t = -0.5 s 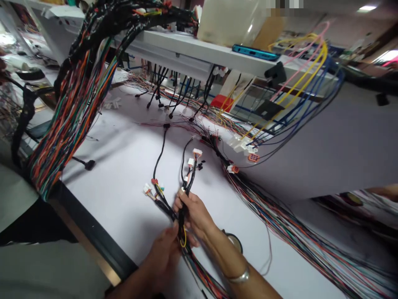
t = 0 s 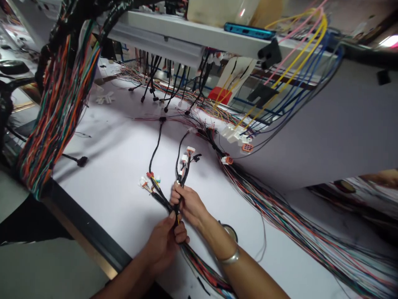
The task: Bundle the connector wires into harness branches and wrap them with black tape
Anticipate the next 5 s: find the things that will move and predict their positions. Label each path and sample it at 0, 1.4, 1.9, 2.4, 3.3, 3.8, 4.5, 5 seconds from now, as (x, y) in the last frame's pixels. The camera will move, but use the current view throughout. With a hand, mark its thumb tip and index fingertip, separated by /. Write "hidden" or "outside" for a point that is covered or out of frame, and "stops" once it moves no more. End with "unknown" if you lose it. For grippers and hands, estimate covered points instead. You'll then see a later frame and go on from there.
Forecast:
branched wire harness with connectors: (177, 213) (174, 213) (175, 212) (175, 213) (172, 212) (177, 220) (190, 229) (182, 225)
black tape roll: (228, 234) hidden hidden (192, 228) (188, 219) (172, 209) (197, 222) (176, 202)
left hand: (178, 211)/(181, 220) (178, 212)/(180, 222) (179, 211)/(181, 222) (178, 213)/(180, 223) (175, 205)/(178, 224) (178, 215)/(184, 234) (196, 228)/(199, 239) (186, 221)/(186, 241)

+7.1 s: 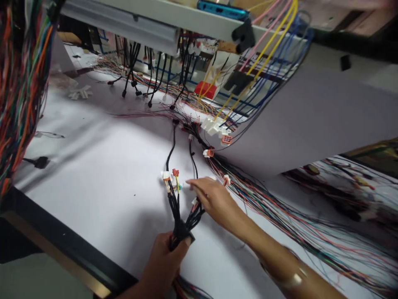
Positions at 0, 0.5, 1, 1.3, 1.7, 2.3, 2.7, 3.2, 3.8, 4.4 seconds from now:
branched wire harness with connectors: (180, 229) (183, 224) (177, 215) (169, 209) (167, 198) (160, 195) (148, 214) (179, 180) (177, 178) (167, 182)
black tape roll: (187, 238) (193, 237) (188, 223) (181, 212) (179, 201) (170, 189) (171, 194) (171, 187) (172, 181) (176, 182)
left hand: (192, 236)/(180, 251) (187, 225)/(179, 247) (179, 212)/(173, 237) (170, 204)/(169, 229) (168, 195)/(171, 216) (158, 187)/(164, 202) (183, 220)/(171, 213) (188, 184)/(177, 194) (184, 180)/(189, 184) (181, 177)/(183, 190)
right hand: (194, 190)/(186, 190) (174, 175)/(172, 173) (176, 165)/(176, 163) (192, 266)/(190, 268) (209, 277)/(206, 272) (250, 290)/(245, 289) (278, 271)/outside (252, 253)/(246, 251) (203, 215)/(202, 224) (203, 222)/(203, 229)

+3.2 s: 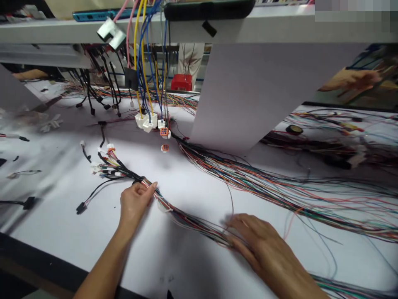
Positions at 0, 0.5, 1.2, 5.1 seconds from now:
branched wire harness with connectors: (146, 182) (143, 181) (135, 187) (103, 221)
black tape roll: (126, 193) (136, 186) (137, 186) (132, 212)
left hand: (157, 183)/(148, 196) (146, 181)/(156, 184) (140, 180)/(147, 191) (87, 220)/(99, 232)
right hand: (223, 234)/(223, 233) (174, 209)/(177, 218) (180, 215)/(182, 222) (132, 219)/(129, 208)

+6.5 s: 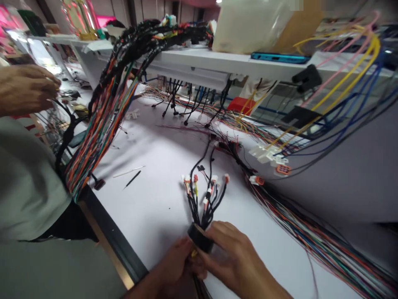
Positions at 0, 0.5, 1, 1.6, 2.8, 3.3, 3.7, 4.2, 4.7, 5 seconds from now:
branched wire harness with connectors: (201, 228) (201, 240) (213, 255) (203, 232) (215, 244) (217, 227) (213, 235) (221, 242) (221, 247) (218, 244)
black tape roll: (201, 238) (214, 251) (227, 264) (203, 209) (200, 226) (196, 246) (205, 248) (209, 251) (206, 253) (203, 250)
left hand: (197, 238)/(197, 254) (211, 245)/(203, 262) (226, 270)/(221, 277) (204, 237)/(201, 258) (213, 245)/(216, 264) (215, 249)/(206, 267) unknown
right hand: (199, 246)/(201, 247) (227, 236)/(215, 230) unknown

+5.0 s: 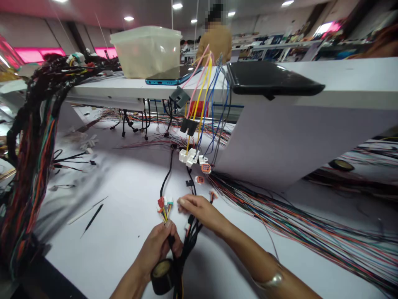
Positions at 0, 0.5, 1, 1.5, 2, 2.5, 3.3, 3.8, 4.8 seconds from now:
branched wire harness with connectors: (178, 261) (177, 255) (176, 266) (176, 281) (179, 258) (175, 266) (166, 272) (155, 262) (159, 263)
black tape roll: (163, 277) (163, 284) (160, 274) (174, 269) (176, 232) (161, 264) outside (142, 285) (156, 284)
left hand: (171, 219)/(174, 235) (180, 233)/(184, 254) (177, 227)/(176, 241) (174, 230)/(173, 246) (166, 243)/(173, 248) (179, 235)/(171, 245) (174, 270)/(177, 283) (149, 252)/(156, 260) (155, 265)/(164, 260)
right hand: (175, 201)/(176, 207) (148, 235)/(165, 234) (178, 233)/(173, 225) (177, 254)/(168, 255) (175, 226)/(170, 224) (189, 237)/(185, 240) outside (156, 263)/(152, 261) (161, 262)/(160, 264)

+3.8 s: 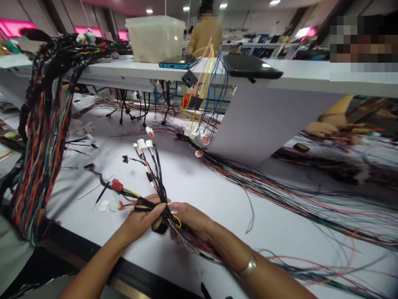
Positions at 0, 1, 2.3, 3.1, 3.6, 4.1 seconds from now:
black tape roll: (160, 224) (170, 225) (163, 219) (163, 219) (163, 228) (169, 222)
left hand: (164, 203)/(169, 210) (168, 212)/(174, 211) (168, 198)/(171, 210) (166, 198)/(171, 209) (159, 201)/(164, 202) (129, 231)/(136, 229)
right hand: (167, 215)/(163, 216) (171, 213)/(169, 217) (190, 230)/(192, 237) (184, 227)/(181, 213) (182, 228)/(175, 226) (182, 222)/(178, 218)

